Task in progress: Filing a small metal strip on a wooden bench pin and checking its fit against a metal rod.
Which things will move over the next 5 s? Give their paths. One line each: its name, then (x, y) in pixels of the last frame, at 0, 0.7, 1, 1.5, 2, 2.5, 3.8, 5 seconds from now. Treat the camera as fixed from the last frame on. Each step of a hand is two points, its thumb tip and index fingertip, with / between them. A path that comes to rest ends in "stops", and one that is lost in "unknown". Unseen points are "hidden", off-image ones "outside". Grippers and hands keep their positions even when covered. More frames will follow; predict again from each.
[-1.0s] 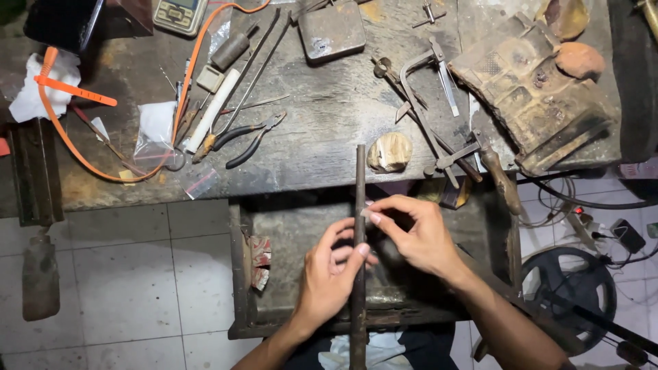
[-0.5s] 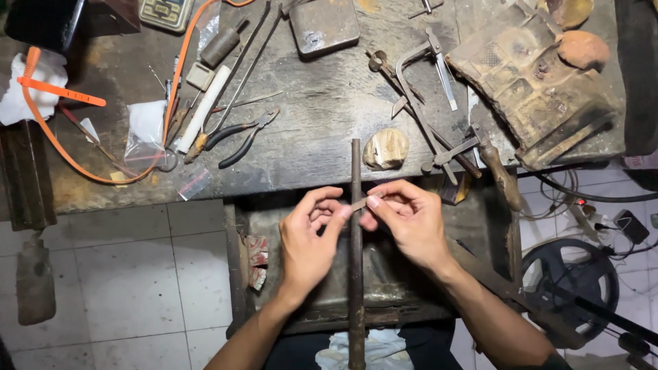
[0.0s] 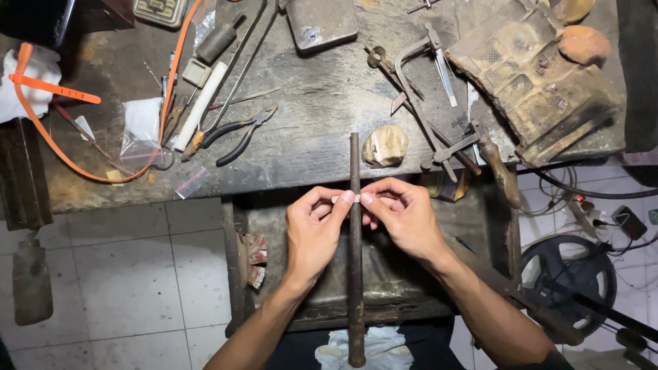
tapered metal rod (ring mandrel): (356, 249) (355, 246) (357, 246) (357, 250) (357, 248) (355, 249) (356, 241) (353, 235)
left hand: (352, 194)/(350, 194) (347, 186)/(350, 194) (349, 187)/(350, 196) (347, 187)/(354, 196) (346, 191)/(350, 197) (345, 188)/(352, 198) (359, 210)/(339, 195) (355, 201)/(358, 191)

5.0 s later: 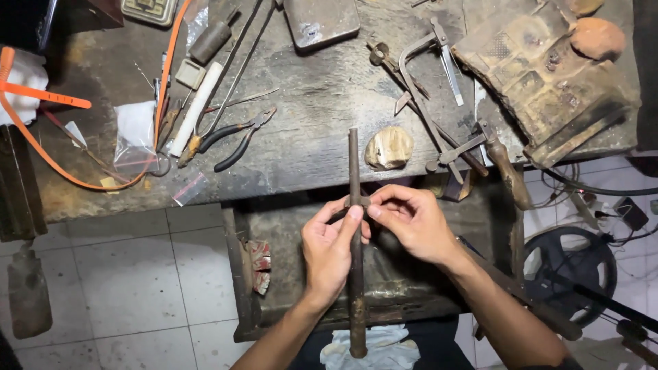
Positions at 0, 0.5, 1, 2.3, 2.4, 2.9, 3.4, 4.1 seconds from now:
small metal strip: (363, 202) (362, 204) (362, 205) (348, 202) (350, 200) (354, 202) stops
left hand: (358, 207)/(360, 196) (360, 211)/(356, 194) (359, 210)/(356, 194) (351, 201)/(355, 203) (352, 200)/(356, 203) (357, 204)/(355, 210) (357, 207)/(360, 196) (355, 207)/(358, 195)
right hand: (373, 210)/(371, 206) (366, 201)/(370, 205) (365, 196)/(368, 205) (360, 189)/(339, 198) (359, 190)/(340, 199) (357, 188)/(348, 202) (371, 185)/(343, 186) (366, 198)/(365, 204)

